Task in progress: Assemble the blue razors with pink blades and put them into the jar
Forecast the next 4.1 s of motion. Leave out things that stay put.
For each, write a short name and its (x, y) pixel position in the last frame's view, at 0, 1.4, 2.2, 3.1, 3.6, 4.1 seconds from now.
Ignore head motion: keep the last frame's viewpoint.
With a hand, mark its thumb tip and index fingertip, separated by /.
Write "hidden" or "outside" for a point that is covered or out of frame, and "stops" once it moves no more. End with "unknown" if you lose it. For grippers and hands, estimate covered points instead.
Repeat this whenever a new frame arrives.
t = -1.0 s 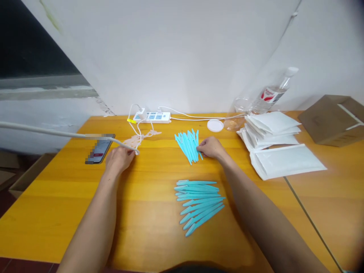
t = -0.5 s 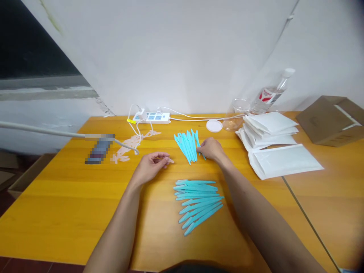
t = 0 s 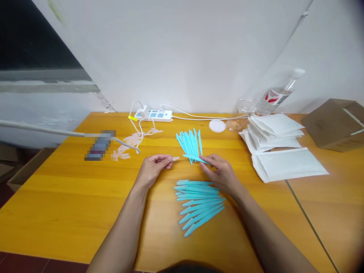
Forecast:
blue razor: (197, 159) (197, 181) (197, 181) hidden hidden hidden
blue razor: (200, 142) (211, 141) (205, 162) (195, 172) stops
pink blade cover: (175, 159) (180, 178) hidden hidden hidden hidden
pink blade cover: hidden hidden (179, 156) (183, 172) stops
left hand: (172, 159)/(171, 158) (132, 159)/(134, 155) (179, 157)/(176, 156) (182, 172)/(182, 173) (143, 158)/(142, 159) (120, 158)/(118, 155)
right hand: (203, 164)/(197, 158) (212, 144)/(212, 145) (205, 163)/(200, 163) (196, 173)/(193, 175) (204, 152)/(204, 155) (199, 146)/(201, 150)

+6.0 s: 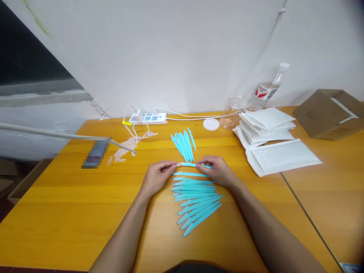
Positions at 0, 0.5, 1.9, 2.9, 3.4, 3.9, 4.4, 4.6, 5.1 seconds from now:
blue razor: (196, 165) (193, 175) (191, 174) (191, 174) hidden hidden hidden hidden hidden
blue razor: (192, 139) (192, 139) (196, 159) (194, 170) (193, 171) (192, 174) stops
blue razor: hidden hidden hidden hidden hidden hidden (196, 149) (196, 145) (197, 161)
pink blade cover: (179, 164) (181, 174) (177, 173) hidden hidden hidden hidden hidden hidden
pink blade cover: hidden hidden hidden (125, 160) (125, 160) (125, 160) (125, 160) (124, 160) (157, 161)
left hand: (177, 168)/(178, 165) (177, 177)/(179, 177) unknown
right hand: (198, 166)/(196, 167) (196, 164)/(196, 167) (203, 164)/(203, 162) (197, 169)/(199, 172) (195, 169)/(198, 173) (193, 157)/(197, 161) (193, 147)/(194, 148) (197, 149)/(200, 148) (200, 161)/(199, 163)

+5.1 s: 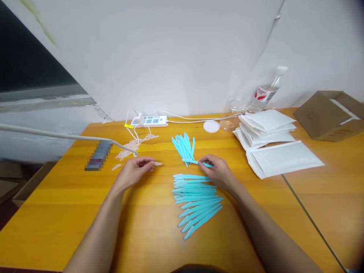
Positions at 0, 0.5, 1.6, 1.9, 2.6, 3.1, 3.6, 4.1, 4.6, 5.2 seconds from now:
blue razor: (198, 163) (195, 169) (193, 177) (193, 177) hidden hidden hidden hidden hidden hidden
blue razor: hidden hidden (189, 146) (194, 159) (195, 168) (197, 177) (194, 176) (194, 176) hidden hidden
blue razor: (193, 147) (193, 147) (193, 147) (193, 147) (193, 147) (193, 147) (205, 147) (197, 159) (196, 165) (194, 166)
pink blade cover: (158, 163) (183, 168) (178, 176) hidden hidden hidden hidden hidden hidden hidden
pink blade cover: (117, 167) (117, 167) (122, 167) (153, 162) (181, 167) (179, 177) (178, 176) hidden hidden hidden
left hand: (154, 164)/(155, 161) (180, 168)/(179, 168) (123, 168)/(122, 170) (156, 163)/(155, 164) (179, 167)/(180, 168) (183, 178)/(186, 178) (128, 157)/(126, 156) (138, 163)/(137, 163) (169, 160)/(171, 157) (172, 164)/(174, 160)
right hand: (200, 163)/(200, 165) (196, 169)/(195, 170) (190, 147)/(190, 149) (198, 161)/(200, 161) (195, 169)/(197, 171) (198, 158)/(201, 162) (207, 152)/(208, 154) (202, 163)/(203, 162) (200, 168)/(201, 168) (199, 169)/(200, 169)

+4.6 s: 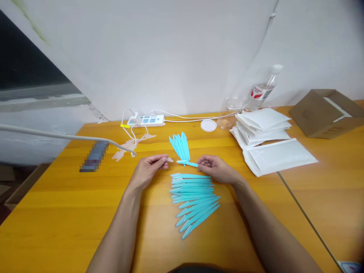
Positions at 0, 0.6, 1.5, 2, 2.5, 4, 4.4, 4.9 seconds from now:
blue razor: (193, 165) (189, 165) (190, 170) (192, 176) (190, 171) (190, 171) (190, 171) hidden
blue razor: hidden hidden hidden hidden (187, 149) (187, 158) (187, 163) (189, 171)
pink blade cover: (169, 159) (172, 163) (180, 169) (179, 168) (178, 168) (178, 168) hidden hidden
pink blade cover: hidden hidden hidden hidden hidden (170, 158) (176, 164) (180, 169)
left hand: (166, 160)/(168, 157) (169, 164)/(171, 159) (176, 169)/(178, 174) (183, 179)/(188, 175) (132, 162)/(132, 159) (167, 160)/(169, 162) (172, 163)/(175, 167) (175, 170)/(181, 168)
right hand: (197, 167)/(199, 168) (196, 168)/(197, 169) (194, 170)/(194, 172) (190, 156)/(192, 158) (188, 150)/(189, 154) (195, 161)/(188, 155) (192, 167)/(184, 162) (193, 170)/(192, 173)

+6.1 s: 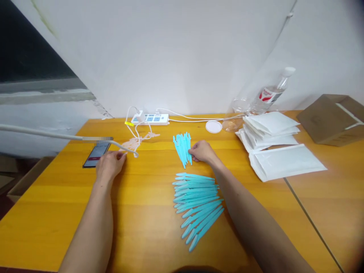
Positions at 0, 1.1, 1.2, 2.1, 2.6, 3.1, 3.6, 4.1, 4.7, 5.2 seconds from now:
blue razor: (189, 152) (220, 142) (223, 142) (200, 160) (196, 162) (198, 158) (196, 158) (197, 159) (194, 160) (193, 162)
pink blade cover: hidden (210, 142) (211, 140) (172, 157) (177, 158) (177, 161) (173, 158) (176, 159) (178, 161) (180, 163)
left hand: (126, 155)/(123, 156) (202, 150)/(207, 145) (208, 146)/(212, 143) (171, 158)/(168, 156) (174, 163)/(174, 162) (175, 163)/(176, 164) (170, 161)/(174, 156) (174, 162)/(174, 163) (176, 162)/(176, 163) (177, 165)/(176, 166)
right hand: (191, 152)/(192, 156) (220, 147)/(220, 148) (222, 146)/(222, 147) (200, 160)/(203, 168) (198, 162)/(209, 170) (200, 160)/(210, 167) (199, 161)/(208, 167) (199, 161)/(208, 168) (197, 163)/(205, 170) (195, 166)/(201, 173)

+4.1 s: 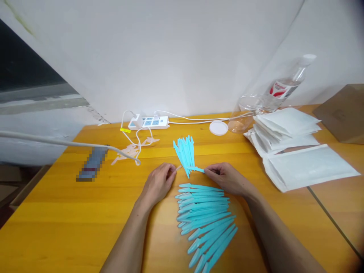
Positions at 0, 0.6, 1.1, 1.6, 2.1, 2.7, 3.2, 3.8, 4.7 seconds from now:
blue razor: (203, 171) (199, 173) (198, 177) (198, 187) (200, 187) (200, 187) hidden hidden hidden
blue razor: hidden hidden hidden hidden (191, 153) (198, 168) (198, 173) (197, 166) (200, 190)
pink blade cover: (178, 168) (180, 172) (183, 176) (184, 184) (185, 182) (185, 182) hidden hidden hidden
pink blade cover: hidden hidden hidden hidden hidden hidden hidden (175, 165) (188, 190)
left hand: (176, 172)/(176, 173) (178, 173)/(178, 173) (179, 176)/(179, 177) (183, 193)/(183, 196) (189, 194)/(192, 195) (121, 164)/(124, 160) (131, 174)/(129, 174) (172, 165)/(170, 164) (183, 194)/(182, 197)
right hand: (205, 171)/(216, 178) (203, 173)/(212, 182) (201, 177)/(208, 186) (202, 188)/(210, 196) (195, 157)/(197, 162) (203, 179)/(207, 183) (202, 182)/(208, 185) (204, 168)/(204, 171) (204, 192)/(204, 196)

